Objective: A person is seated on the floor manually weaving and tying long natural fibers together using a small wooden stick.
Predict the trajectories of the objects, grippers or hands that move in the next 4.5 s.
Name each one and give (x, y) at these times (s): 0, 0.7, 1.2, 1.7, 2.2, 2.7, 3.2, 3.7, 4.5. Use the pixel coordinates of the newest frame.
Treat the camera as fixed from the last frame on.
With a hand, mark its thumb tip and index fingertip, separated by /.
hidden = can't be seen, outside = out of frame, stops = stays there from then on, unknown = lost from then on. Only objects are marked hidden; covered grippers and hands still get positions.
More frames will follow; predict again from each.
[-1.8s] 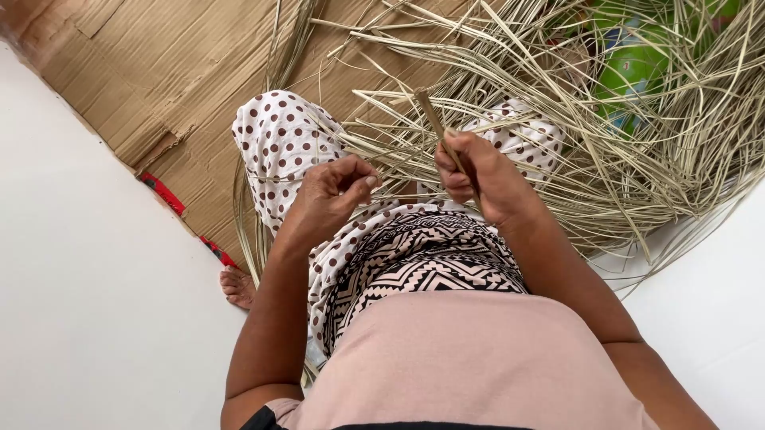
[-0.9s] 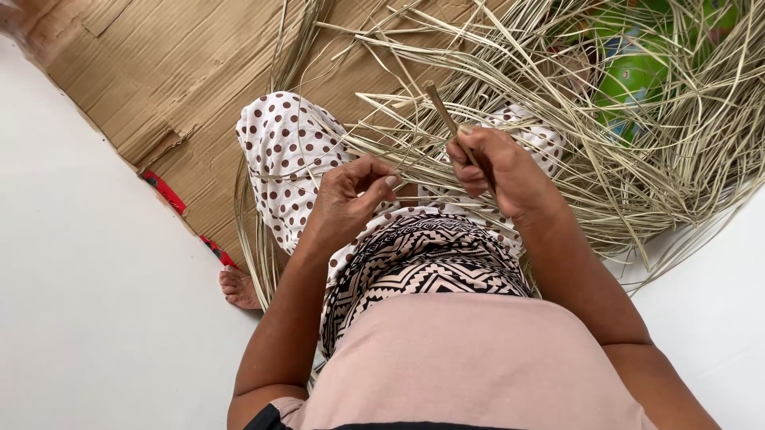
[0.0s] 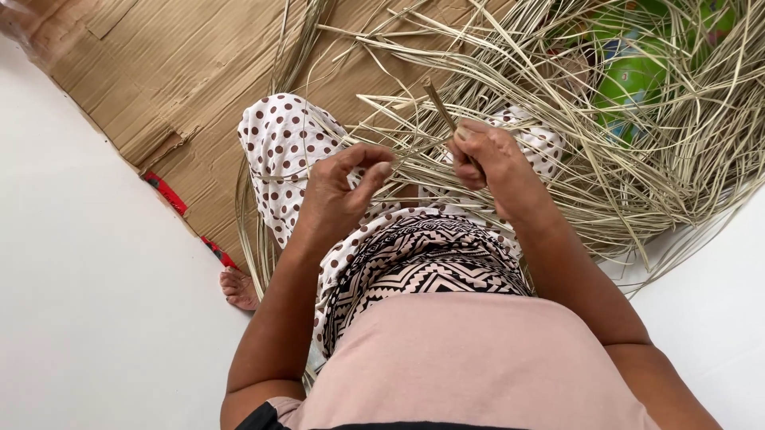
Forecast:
flat wooden stick: (453, 127) (445, 134) (444, 138) (667, 71) (477, 118) (564, 68) (439, 185) (436, 188) (703, 49)
long pale fiber strand: (418, 149) (416, 155) (435, 150) (451, 115) (433, 132) (466, 138) (407, 155) (409, 165) (499, 118)
left hand: (390, 169)/(394, 158) (387, 173)/(394, 171) (420, 159)/(428, 161) (313, 164)/(315, 158) (432, 142)/(439, 137) (434, 178)/(440, 181) (397, 159)/(400, 157) (405, 169)/(408, 173) (378, 176)/(380, 177)
right hand: (458, 132)/(458, 157) (453, 140)/(453, 164) (453, 141)/(451, 168) (724, 36)/(647, 70) (439, 126)/(434, 119) (531, 57)/(528, 56) (432, 160)/(414, 147) (428, 167)/(408, 151) (663, 16)/(655, 25)

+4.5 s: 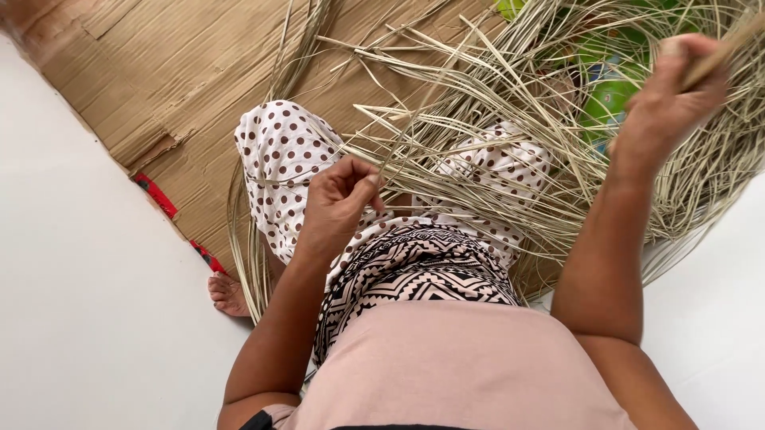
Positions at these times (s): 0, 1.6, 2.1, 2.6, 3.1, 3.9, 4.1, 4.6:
flat wooden stick: (699, 72) hidden (386, 156) (426, 144) (411, 130) (437, 175) (442, 172) (450, 180)
long pale fiber strand: (502, 128) (249, 90) hidden hidden hidden hidden hidden hidden
long pale fiber strand: hidden hidden hidden (328, 144) (398, 144) (398, 157) (388, 163) (337, 199)
left hand: (381, 181)/(382, 182) (231, 89)/(240, 92) (267, 172)/(243, 151) (318, 159)/(318, 153) (390, 151)/(394, 153) (369, 164)/(374, 173) (339, 178)/(344, 185) (230, 230)/(234, 237)
right hand: (662, 38)/(654, 46) (647, 83)/(639, 41) (389, 163)/(382, 142) (416, 153)/(424, 132) (416, 145)/(412, 154) (435, 137)/(435, 176) (445, 135)/(442, 176) (454, 143)/(451, 185)

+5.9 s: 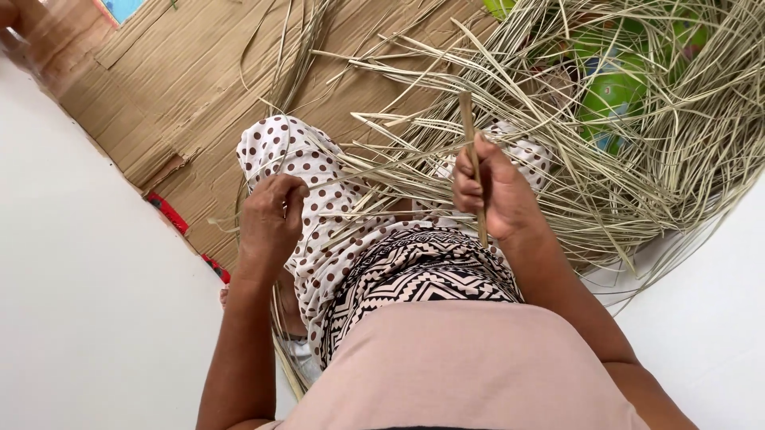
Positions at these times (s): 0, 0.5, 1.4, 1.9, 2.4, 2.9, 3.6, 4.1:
flat wooden stick: (475, 167) (412, 161) (412, 159) (445, 184) (401, 176) (425, 166) (439, 186) (407, 184)
long pale fiber strand: (377, 170) (409, 172) (409, 172) (384, 192) (403, 185) (384, 189) (383, 185) (402, 189)
left hand: (304, 187)/(305, 191) (406, 176)/(411, 180) (413, 181)/(418, 181) (336, 212)/(344, 213) (398, 192)/(403, 196) (349, 215)/(347, 192) (337, 201)/(342, 200) (395, 196)/(401, 198)
right hand: (483, 133)/(474, 170) (418, 164)/(425, 188) (416, 164)/(423, 187) (445, 154)/(442, 188) (410, 177)/(412, 200) (426, 161)/(431, 186) (437, 157)/(434, 189) (413, 176)/(417, 203)

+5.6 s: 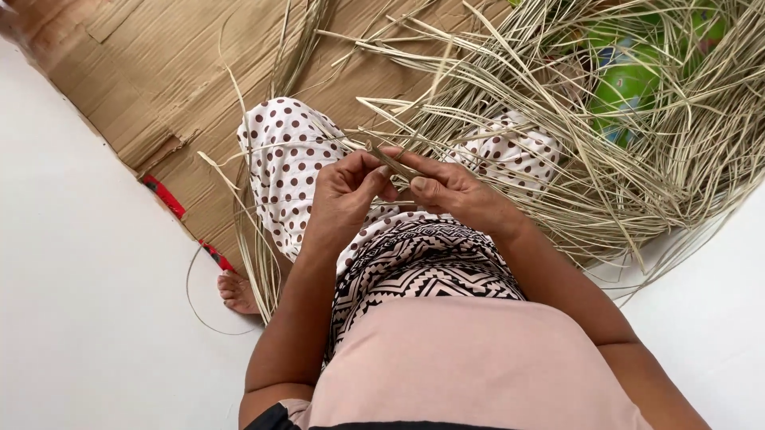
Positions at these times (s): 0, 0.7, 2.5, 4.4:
flat wooden stick: (400, 171) (501, 62) hidden hidden
long pale fiber strand: (390, 167) (418, 143) (456, 131) hidden
left hand: (384, 173)/(391, 171) (336, 222)/(338, 219) (233, 172)/(237, 170) (385, 138)/(389, 133)
right hand: (408, 174)/(377, 143) (500, 76)/(499, 42) unknown

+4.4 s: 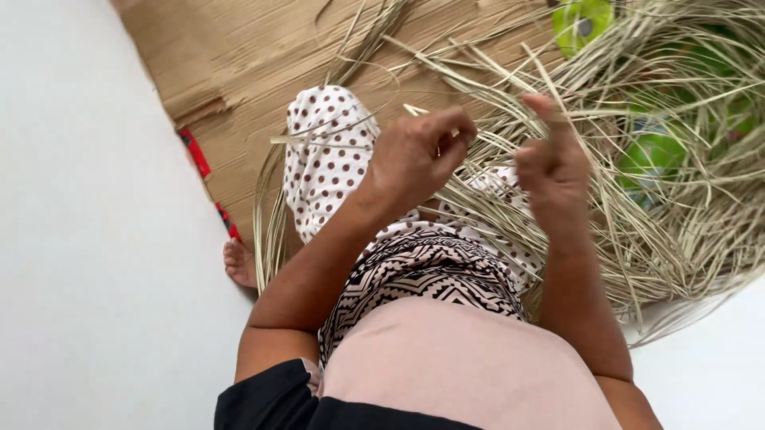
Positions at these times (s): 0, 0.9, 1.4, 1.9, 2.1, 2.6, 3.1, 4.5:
flat wooden stick: hidden (588, 163) (576, 110) (600, 132) (614, 146) (474, 128) (555, 84) (472, 158)
long pale fiber strand: (478, 141) (398, 91) (489, 149) (480, 114) (513, 119) (460, 147) (507, 148) (463, 163)
left hand: (458, 136)/(464, 133) (396, 151)/(386, 160) (436, 182)/(446, 190) (423, 171)/(438, 178) (458, 165)/(459, 177) (463, 165)/(459, 175) (477, 190)/(469, 208) (454, 176)/(447, 187)
right hand: (526, 141)/(524, 105) (560, 138)/(567, 136) (557, 104)/(555, 100) unknown

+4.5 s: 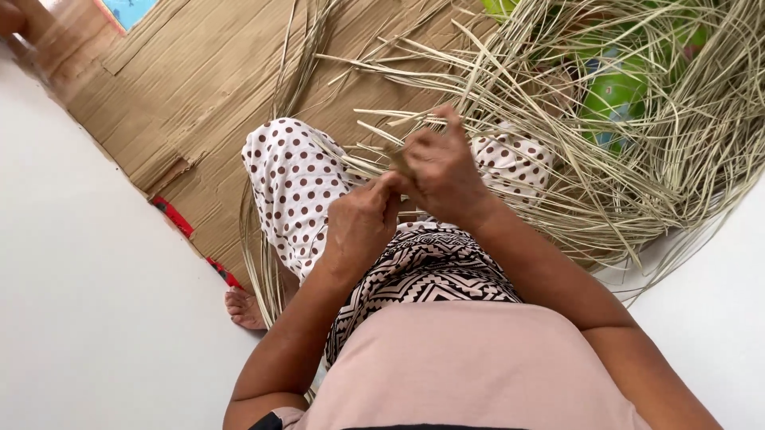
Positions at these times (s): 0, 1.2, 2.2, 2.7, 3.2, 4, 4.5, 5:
flat wooden stick: (404, 167) (407, 176) (462, 149) (459, 123) (457, 128) (485, 70) (411, 141) (503, 66)
long pale fiber strand: (398, 173) (385, 190) (417, 163) (426, 161) (430, 159) (442, 143) (400, 162) (445, 139)
left hand: (395, 188)/(391, 200) (382, 193)/(379, 212) (408, 177)/(419, 177) (413, 178)/(416, 172) (416, 169)/(409, 179) (409, 193)/(409, 204) (408, 170)/(410, 181) (405, 203)/(408, 215)
right hand: (389, 169)/(402, 165) (378, 167)/(402, 178) (446, 150)/(433, 141) (438, 123)/(449, 148) (438, 132)/(453, 154) (468, 50)/(480, 76) (392, 151)/(416, 159) (501, 12)/(510, 40)

